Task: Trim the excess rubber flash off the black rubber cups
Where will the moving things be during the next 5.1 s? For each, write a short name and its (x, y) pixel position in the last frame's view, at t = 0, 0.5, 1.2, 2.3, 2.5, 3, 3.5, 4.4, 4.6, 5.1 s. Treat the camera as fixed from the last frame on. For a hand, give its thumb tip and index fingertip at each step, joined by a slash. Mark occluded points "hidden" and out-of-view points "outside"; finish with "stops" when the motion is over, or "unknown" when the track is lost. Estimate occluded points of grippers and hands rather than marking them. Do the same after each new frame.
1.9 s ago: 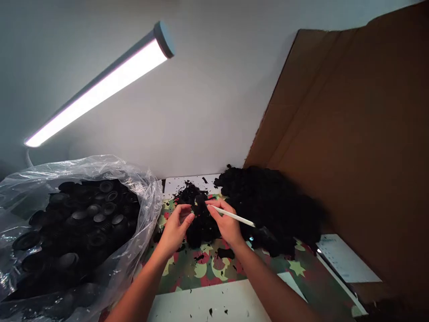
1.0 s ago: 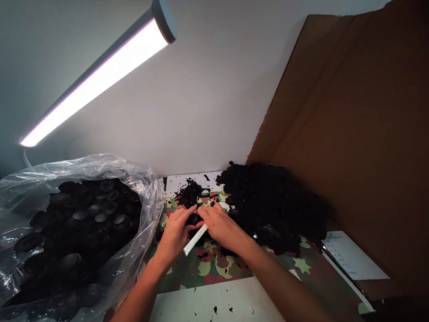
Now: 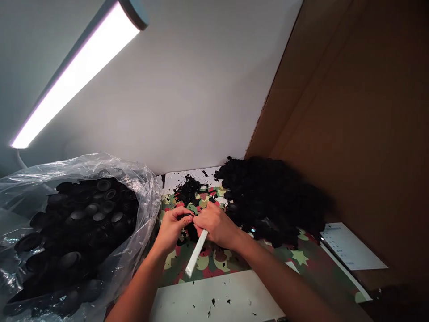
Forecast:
white trimming tool: (197, 250) (200, 230) (209, 235) (209, 209) (214, 211) (208, 215) (198, 239) (201, 202) (202, 225) (211, 209)
black rubber cup: (190, 221) (189, 216) (187, 219) (185, 214) (187, 215) (189, 215) (185, 215) (174, 213) (184, 219) (187, 219)
left hand: (197, 217)/(194, 220) (189, 208)/(187, 209) (190, 214)/(191, 213) (190, 215)/(187, 207) (192, 216)/(187, 211) (196, 219)/(193, 209) (182, 211)/(182, 208) (166, 204)/(171, 205) (176, 207)/(180, 215) (195, 221)/(192, 208)
right hand: (197, 222)/(203, 232) (198, 212)/(204, 226) (197, 216)/(195, 225) (198, 208)/(199, 215) (192, 215)/(194, 218) (193, 214)/(195, 219) (190, 217)/(193, 226) (202, 209)/(202, 204) (192, 217)/(193, 215) (194, 211)/(201, 223)

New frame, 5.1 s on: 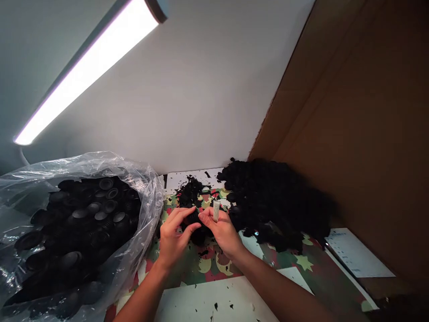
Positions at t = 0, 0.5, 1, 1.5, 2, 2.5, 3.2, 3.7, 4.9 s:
white trimming tool: (216, 211) (215, 220) (211, 210) (234, 178) (251, 219) (241, 228) (231, 233) (237, 221) (237, 216)
black rubber cup: (191, 220) (192, 222) (206, 222) (229, 265) (192, 226) (193, 227) (193, 228) (191, 230) (197, 233)
left hand: (199, 222)/(196, 209) (197, 222)/(195, 220) (204, 226)/(209, 224) (213, 254)/(222, 251) (196, 224)/(196, 222) (195, 224)/(196, 230) (195, 224)/(195, 231) (198, 225)/(196, 233) (199, 229)/(199, 230)
right hand: (198, 212)/(205, 225) (197, 216)/(196, 215) (205, 210)/(207, 217) (218, 193)/(219, 202) (230, 197)/(215, 212) (206, 215)/(209, 217) (200, 227)/(206, 234) (208, 213)/(210, 219) (211, 205)/(218, 213)

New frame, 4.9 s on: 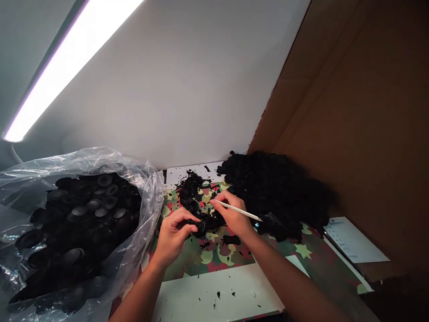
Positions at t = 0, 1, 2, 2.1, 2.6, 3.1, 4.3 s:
white trimming tool: (237, 209) (239, 225) (230, 245) (229, 247) (234, 215) (228, 217) (231, 211)
black rubber cup: (198, 227) (196, 220) (194, 222) (194, 222) (196, 219) (112, 217) (104, 218)
left hand: (199, 223)/(199, 224) (193, 218)/(195, 221) (196, 219)/(197, 223) (196, 219)/(197, 223) (198, 225)/(196, 211) (119, 217)/(122, 206) (203, 215)/(190, 208)
right hand: (211, 199)/(218, 207) (207, 216)/(209, 220) (202, 224)/(198, 232) (203, 222)/(198, 229) (212, 202)/(212, 207) (206, 219)/(211, 225) (204, 212)/(205, 215)

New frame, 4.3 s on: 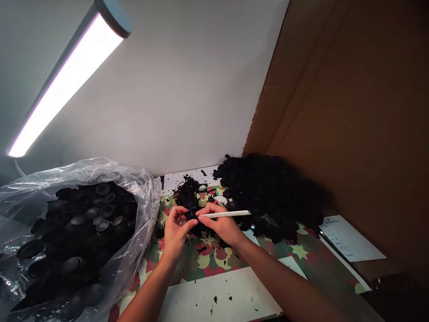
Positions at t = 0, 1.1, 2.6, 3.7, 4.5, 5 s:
white trimming tool: (225, 215) (229, 202) (199, 229) (233, 212) (219, 234) (224, 210)
black rubber cup: (190, 216) (188, 217) (185, 245) (186, 215) (188, 221) (188, 217)
left hand: (198, 220)/(187, 213) (185, 215)/(184, 212) (184, 246)/(172, 258) (193, 216)/(191, 207) (193, 225)/(184, 201) (191, 221)/(178, 197)
right hand: (199, 217)/(200, 220) (222, 194)/(219, 199) (189, 200)/(190, 206) (207, 202)/(206, 210) (197, 222)/(195, 226) (212, 201)/(210, 205)

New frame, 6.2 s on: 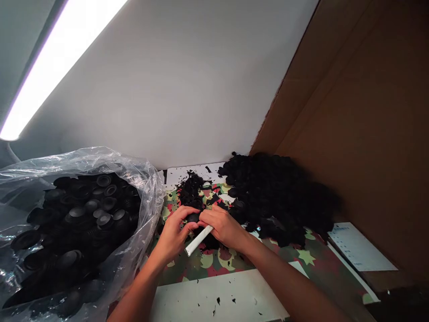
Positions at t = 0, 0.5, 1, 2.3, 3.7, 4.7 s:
white trimming tool: (199, 240) (188, 260) (204, 223) (222, 205) (203, 238) (224, 209)
left hand: (198, 221)/(201, 212) (188, 210)/(188, 220) (181, 209)/(186, 217) (195, 221)/(193, 214) (192, 222)/(199, 223) (196, 220)/(193, 212)
right hand: (198, 220)/(204, 230) (193, 235)/(197, 249) (203, 209)/(205, 217) (203, 212)/(206, 225) (201, 231)/(202, 235) (201, 217)/(204, 226)

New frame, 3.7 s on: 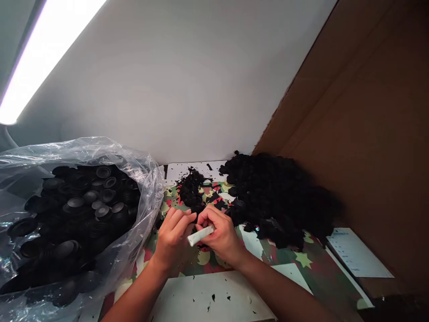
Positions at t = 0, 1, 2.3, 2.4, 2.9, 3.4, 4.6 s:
white trimming tool: (201, 234) (225, 207) (207, 218) (209, 212) (216, 189) (223, 198) (226, 190)
left hand: (191, 218)/(198, 219) (195, 217)/(193, 209) (204, 222)/(202, 221) (205, 221)/(202, 220) (201, 220)/(197, 213) (197, 216)/(195, 208) (196, 213)/(195, 213)
right hand: (200, 227)/(201, 232) (201, 213)/(203, 223) (202, 212)/(200, 222) (205, 210)/(202, 221) (215, 191)/(212, 194) (204, 206)/(207, 219) (208, 200)/(213, 202)

